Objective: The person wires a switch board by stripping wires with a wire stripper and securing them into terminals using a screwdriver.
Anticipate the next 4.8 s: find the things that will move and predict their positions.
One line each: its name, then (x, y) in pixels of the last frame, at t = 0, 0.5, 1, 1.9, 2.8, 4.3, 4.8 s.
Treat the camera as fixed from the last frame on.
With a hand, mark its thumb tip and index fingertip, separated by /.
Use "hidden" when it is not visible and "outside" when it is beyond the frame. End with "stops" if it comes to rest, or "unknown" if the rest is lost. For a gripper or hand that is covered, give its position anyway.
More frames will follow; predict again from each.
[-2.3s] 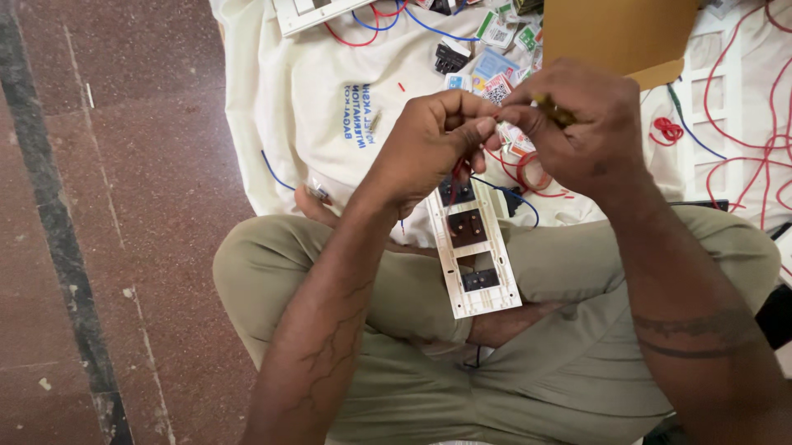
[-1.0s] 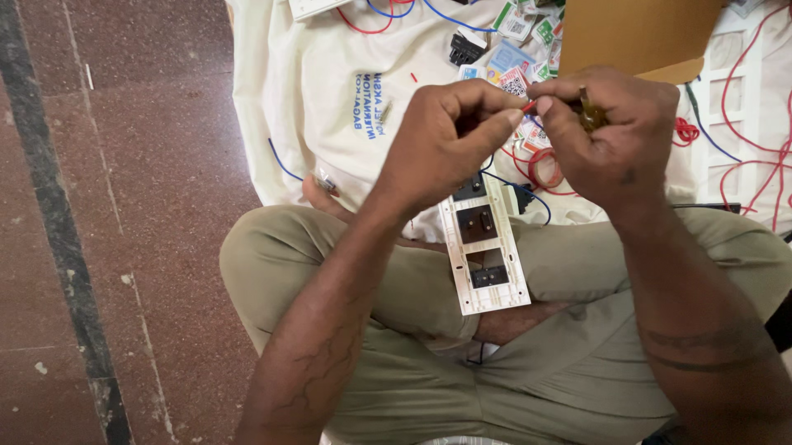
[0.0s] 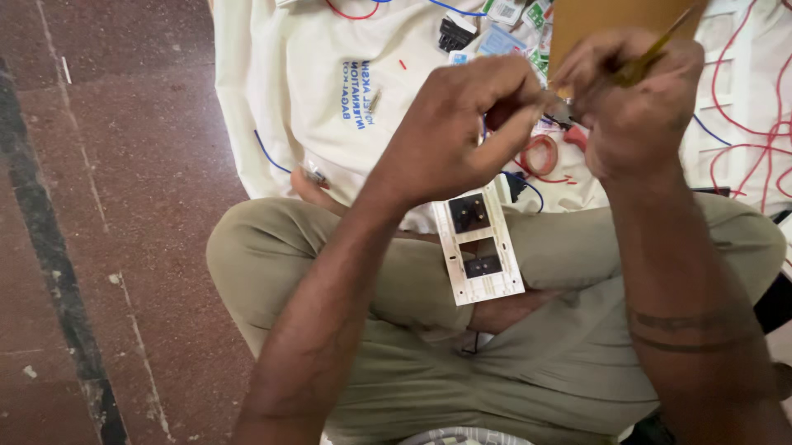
yellow screwdriver: (643, 62) (620, 91) (601, 90) (520, 100) (502, 105) stops
red-handled pliers: (574, 133) hidden hidden hidden (568, 115) (544, 99) (525, 97)
short red wire: (489, 121) (521, 93) (528, 90) (437, 124) (479, 59) (475, 49) (481, 56)
left hand: (534, 107)/(518, 109) (513, 95)/(515, 93) (512, 101)/(516, 94) (439, 57)/(447, 51) (473, 60)/(473, 67) (466, 53)/(471, 51) (471, 56)/(466, 55)
right hand: (580, 65)/(582, 80) (539, 102)/(548, 69) (545, 80)/(548, 79) (521, 125)/(542, 106) (565, 153)/(549, 154) (540, 133)/(529, 116) (520, 123)/(539, 106)

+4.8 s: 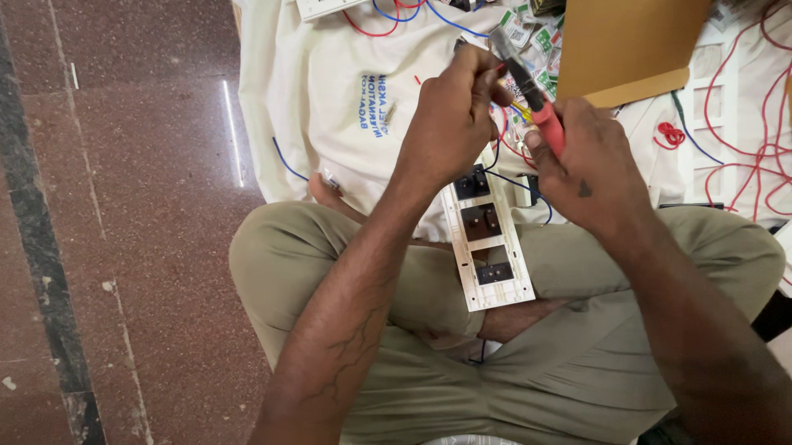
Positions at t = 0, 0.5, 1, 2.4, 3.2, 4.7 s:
yellow screwdriver: (521, 111) (521, 111) (521, 111) (559, 117) (538, 139) (588, 111)
red-handled pliers: (542, 111) (551, 103) (549, 100) (538, 121) (529, 106) (534, 129)
short red wire: (500, 74) (488, 74) (447, 74) (498, 137) (500, 126) (497, 134)
left hand: (491, 74)/(486, 73) (516, 85)/(484, 88) (484, 69)/(450, 87) (503, 104)/(499, 121) (496, 102)/(490, 107) (503, 101)/(497, 103)
right hand: (535, 136)/(552, 121) (535, 133)/(549, 129) (549, 123)/(548, 103) (528, 123)/(540, 106) (517, 117)/(532, 91) (526, 111)/(529, 114)

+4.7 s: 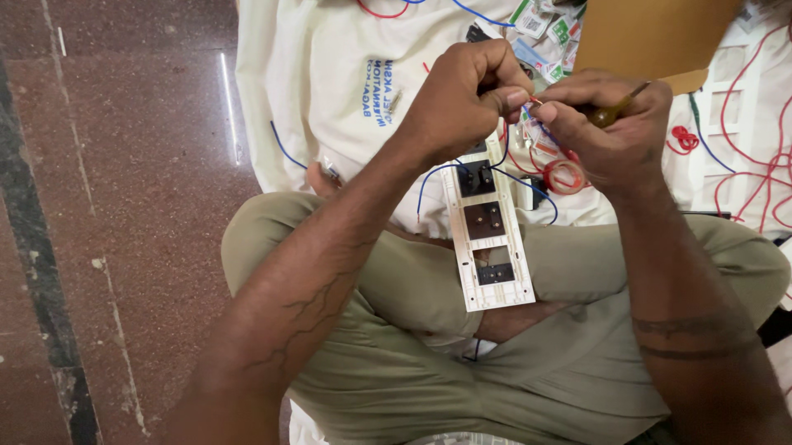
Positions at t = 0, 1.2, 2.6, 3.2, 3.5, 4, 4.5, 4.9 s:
yellow screwdriver: (613, 110) (522, 124) (500, 110) (533, 80) (564, 82) (587, 115) (570, 138) (561, 140)
short red wire: (510, 129) (443, 109) (456, 95) (487, 83) (506, 75) (536, 134) (521, 139) (510, 137)
left hand: (519, 95)/(512, 96) (459, 2)/(467, 18) (467, 12)/(471, 31) (456, 12)/(446, 26) (500, 23)/(504, 34) (481, 109)/(471, 88) (470, 141)/(479, 128) (463, 136)/(486, 127)
right hand: (543, 106)/(546, 110) (514, 140)/(519, 114) (496, 124)/(495, 114) (539, 113)/(536, 79) (500, 101)/(526, 56) (577, 125)/(575, 132) (534, 134)/(540, 137) (523, 140)/(536, 127)

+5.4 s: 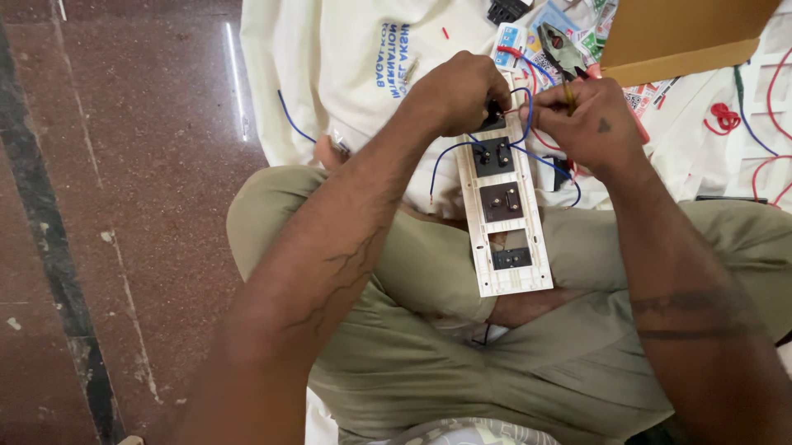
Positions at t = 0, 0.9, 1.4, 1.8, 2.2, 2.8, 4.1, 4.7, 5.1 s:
yellow screwdriver: (569, 96) (563, 100) (558, 100) (549, 102) (572, 95) (539, 81) (521, 75) (534, 58) hidden
left hand: (475, 112)/(506, 106) (479, 112)/(505, 104) (482, 113)/(507, 107) (478, 109)/(505, 104) (477, 103)/(508, 97) (497, 86)/(503, 71) (515, 67)/(524, 52) (520, 60)/(521, 33) (509, 7)/outside
right hand: (532, 112)/(532, 111) (528, 113)/(537, 122) (520, 112)/(520, 120) (511, 112)/(518, 127) (539, 105)/(542, 102) (522, 107)/(539, 77) (522, 100)/(516, 72) (527, 83)/(549, 46) (520, 76)/(568, 49)

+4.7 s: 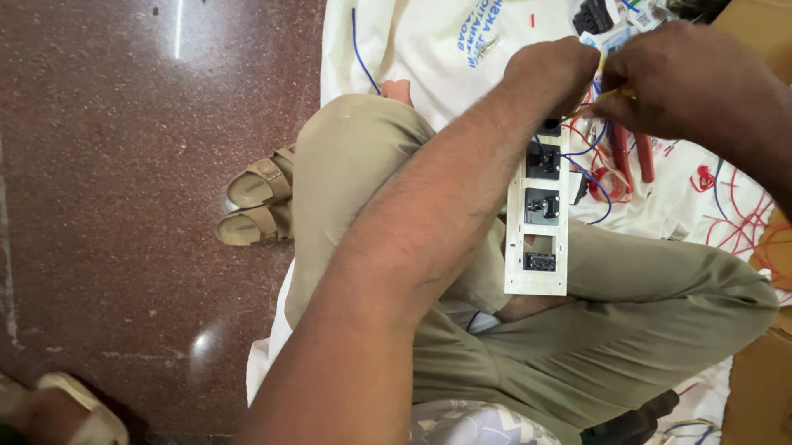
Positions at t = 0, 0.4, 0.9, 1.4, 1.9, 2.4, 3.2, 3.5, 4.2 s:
yellow screwdriver: (613, 96) hidden hidden hidden (600, 118) hidden hidden hidden hidden
left hand: (575, 94)/(582, 72) (596, 45)/(598, 38) outside outside outside outside outside outside outside
right hand: (600, 115)/(626, 91) (586, 107)/(629, 101) (591, 105)/(590, 82) (588, 118)/(575, 95) (578, 134)/(583, 98) (603, 114)/(597, 106) (580, 121)/(578, 91) (580, 131)/(561, 120) (581, 121)/(588, 115)

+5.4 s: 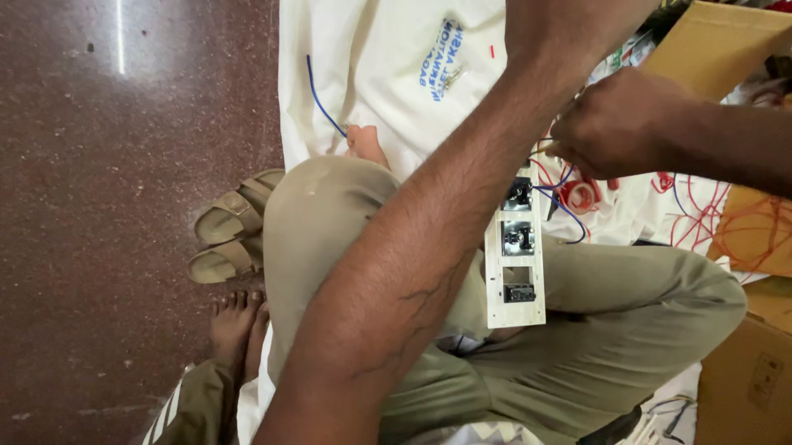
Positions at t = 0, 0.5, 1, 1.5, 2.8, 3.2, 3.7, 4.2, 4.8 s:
yellow screwdriver: hidden hidden hidden (660, 195) (675, 190) (675, 190) (676, 199) (647, 181) (604, 197)
red-handled pliers: (596, 180) (596, 180) (596, 180) (596, 180) (596, 180) (596, 180) (596, 180) (596, 180) (591, 147)
short red wire: (540, 167) (540, 167) (540, 167) (540, 167) (546, 157) (551, 149) (555, 165) (550, 159) (580, 141)
white switch board with black sockets: (516, 219) (516, 219) (516, 219) (516, 219) (514, 216) (544, 226) (552, 229) stops
right hand: (576, 158)/(593, 157) (559, 154)/(595, 159) (560, 167)/(582, 158) (614, 205)/(618, 203) (589, 182)/(587, 158) (589, 173)/(589, 150) (598, 182)/(592, 165) (588, 168)/(599, 156) (573, 182)/(609, 164)

